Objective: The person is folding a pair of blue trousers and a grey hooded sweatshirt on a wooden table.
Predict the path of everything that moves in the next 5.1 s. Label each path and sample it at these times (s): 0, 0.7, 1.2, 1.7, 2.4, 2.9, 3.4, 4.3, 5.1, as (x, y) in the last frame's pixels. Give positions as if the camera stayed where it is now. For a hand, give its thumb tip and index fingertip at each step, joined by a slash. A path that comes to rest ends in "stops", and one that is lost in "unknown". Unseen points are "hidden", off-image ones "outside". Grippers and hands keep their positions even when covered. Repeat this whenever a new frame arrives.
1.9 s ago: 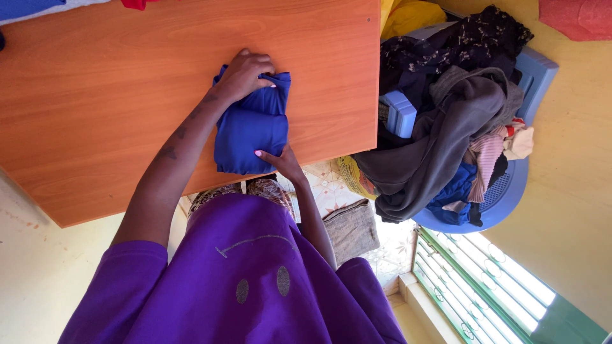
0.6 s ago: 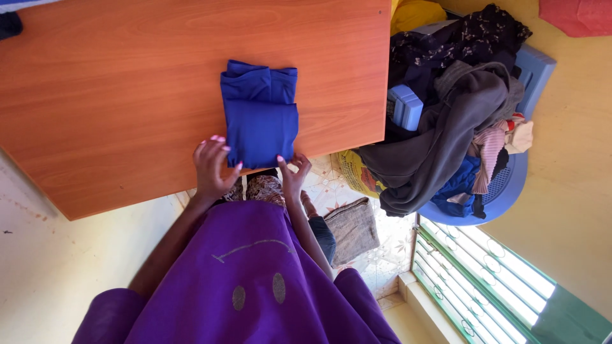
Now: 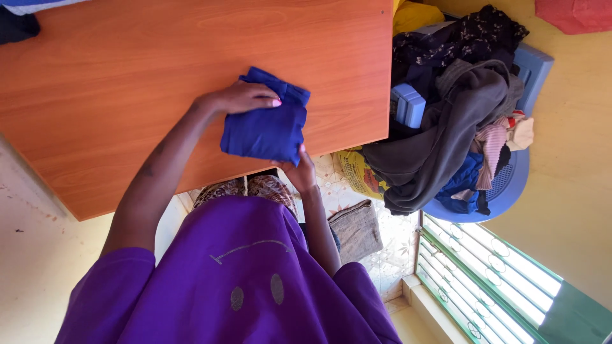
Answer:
blue trousers: (266, 119) (288, 58) (289, 48) (283, 51) (283, 70) (280, 67) (282, 60) (281, 64) (258, 94)
left hand: (274, 106)/(278, 102) (270, 49)/(248, 29) (270, 20)/(258, 2) (271, 2)/(262, 8) (250, 83)/(252, 89) (248, 21)/(243, 29) (256, 19)/(243, 17) (244, 27)/(234, 29) (246, 110)/(234, 93)
right hand: (299, 146)/(283, 136) (280, 81)/(299, 65) (292, 66)/(308, 57) (308, 44)/(320, 44) (308, 99)/(313, 97) (315, 31)/(312, 42) (324, 41)/(326, 49) (320, 59)/(324, 60) (279, 102)/(280, 89)

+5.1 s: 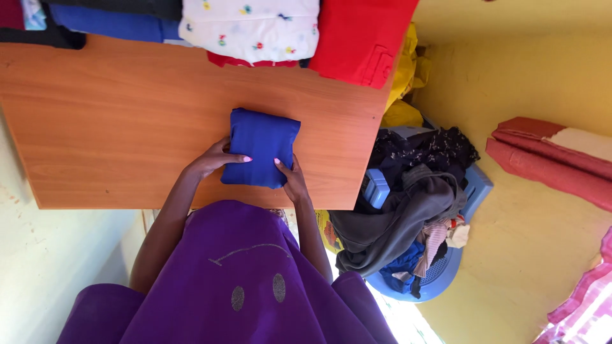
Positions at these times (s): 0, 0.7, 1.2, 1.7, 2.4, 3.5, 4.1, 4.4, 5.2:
blue trousers: (261, 147) outside outside outside outside hidden hidden hidden hidden
grey hooded sweatshirt: (405, 220) (405, 220) (405, 220) (405, 220) (405, 220) (405, 220) (412, 211) (402, 194) (370, 224)
left hand: (247, 160)/(240, 138) outside outside outside outside (298, 280)/(311, 265) (381, 252)/(390, 236) (398, 235)/(393, 219) (374, 259)/(366, 208)
right hand: (277, 159)/(281, 147) (53, 88)/(76, 55) outside outside (67, 91)/(74, 76) (320, 271)/(323, 265) (424, 233)/(442, 244) (416, 215)/(422, 216) outside

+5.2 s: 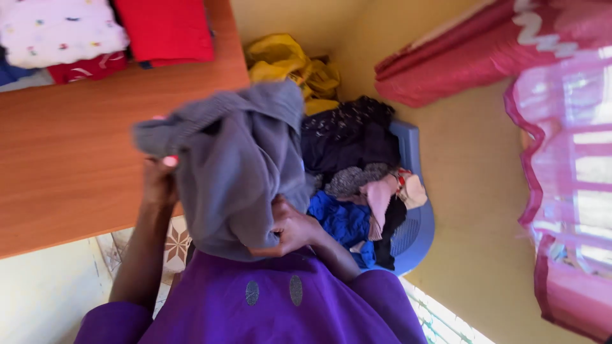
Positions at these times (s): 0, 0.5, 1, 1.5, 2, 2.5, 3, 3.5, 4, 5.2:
grey hooded sweatshirt: (234, 167) (18, 149) (85, 164) (103, 152) (81, 154) (110, 140) (127, 166) (109, 164) (106, 154) (95, 148)
left hand: (174, 161)/(163, 122) outside (96, 227)/(89, 202) outside/(14, 165) outside outside (29, 162)/(25, 155) outside/(34, 143) outside (6, 101)/(5, 86)
right hand: (252, 244)/(250, 239) (29, 229)/(13, 202) (97, 175)/(96, 176) (119, 173)/(96, 164) (131, 204)/(133, 200) (98, 157)/(103, 145) (134, 150)/(119, 136) (92, 158)/(110, 150) (70, 186)/(75, 181) (14, 228)/(41, 224)

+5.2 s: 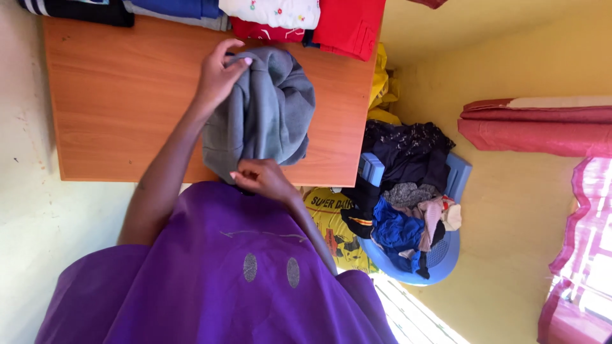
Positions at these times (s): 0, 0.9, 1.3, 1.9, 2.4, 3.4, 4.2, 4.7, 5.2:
grey hooded sweatshirt: (262, 113) (266, 112) (270, 118) (270, 118) (271, 120) (257, 101) (255, 105) (254, 103) (262, 116)
left hand: (249, 60)/(245, 45) (235, 99)/(252, 100) (229, 98)/(245, 105) (251, 102)/(265, 112) (243, 91)/(231, 88) (244, 120)/(246, 112) (220, 141)/(225, 136) (210, 99)/(223, 90) (234, 90)/(239, 89)
right hand: (233, 175)/(247, 176) (286, 129)/(284, 114) (302, 126)/(288, 115) (271, 126)/(282, 117) (308, 114)/(295, 103) (277, 128)/(289, 114) (292, 118)/(282, 107) (263, 140)/(273, 108) (286, 119)/(270, 112)

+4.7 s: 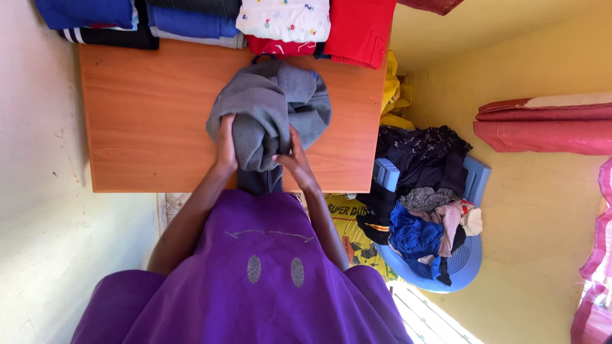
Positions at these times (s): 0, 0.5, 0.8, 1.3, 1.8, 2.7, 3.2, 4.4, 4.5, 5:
grey hooded sweatshirt: (268, 115) (275, 127) (275, 124) (272, 122) (247, 114) (265, 121) (269, 123) (272, 121) (274, 119) (263, 110)
left hand: (227, 112)/(238, 103) (249, 103)/(253, 102) (262, 123)/(246, 116) (233, 89)/(255, 98) (145, 81)/(166, 82) (248, 118)/(245, 127) (246, 106)/(263, 108) (275, 112)/(265, 114) (263, 103)/(255, 115) (199, 67)/(202, 94)
right hand: (277, 150)/(286, 119) (298, 129)/(283, 123) (310, 122)/(289, 115) (270, 148)/(287, 124) (293, 140)/(298, 128) (289, 130)/(280, 124) (291, 140)/(306, 113) (284, 139)/(283, 121) (276, 164)/(282, 118) (277, 134)/(287, 116)

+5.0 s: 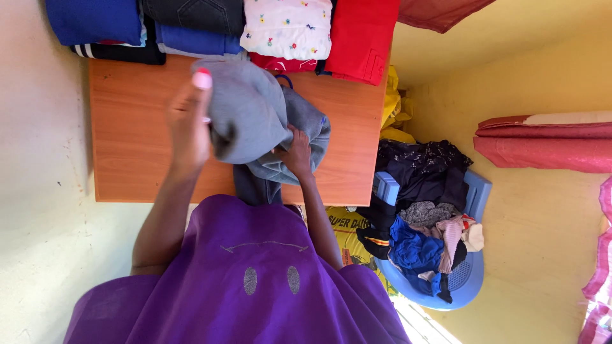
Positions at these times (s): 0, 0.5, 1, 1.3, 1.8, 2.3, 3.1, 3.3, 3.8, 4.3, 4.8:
grey hooded sweatshirt: (263, 124) (267, 125) (272, 124) (275, 123) (273, 130) (270, 134) (255, 132) (253, 136) (259, 136) (256, 130) (286, 134)
left hand: (201, 85)/(203, 109) (252, 150)/(235, 127) (241, 128)/(245, 115) (232, 126)/(241, 119) (270, 140)/(283, 139) (250, 111)/(253, 109) (138, 87)/(116, 72) (161, 109)/(154, 98) (234, 156)/(210, 138) (281, 136)/(270, 106) (243, 108)/(250, 106)
right hand: (278, 146)/(288, 129) (295, 134)/(282, 126) (268, 155)/(282, 141) (315, 150)/(305, 138) (303, 141)/(307, 125) (283, 152)/(268, 145) (249, 176)/(248, 161) (288, 157)/(291, 151) (303, 161)/(304, 157) (304, 147)/(300, 139) (378, 150)/(364, 139)

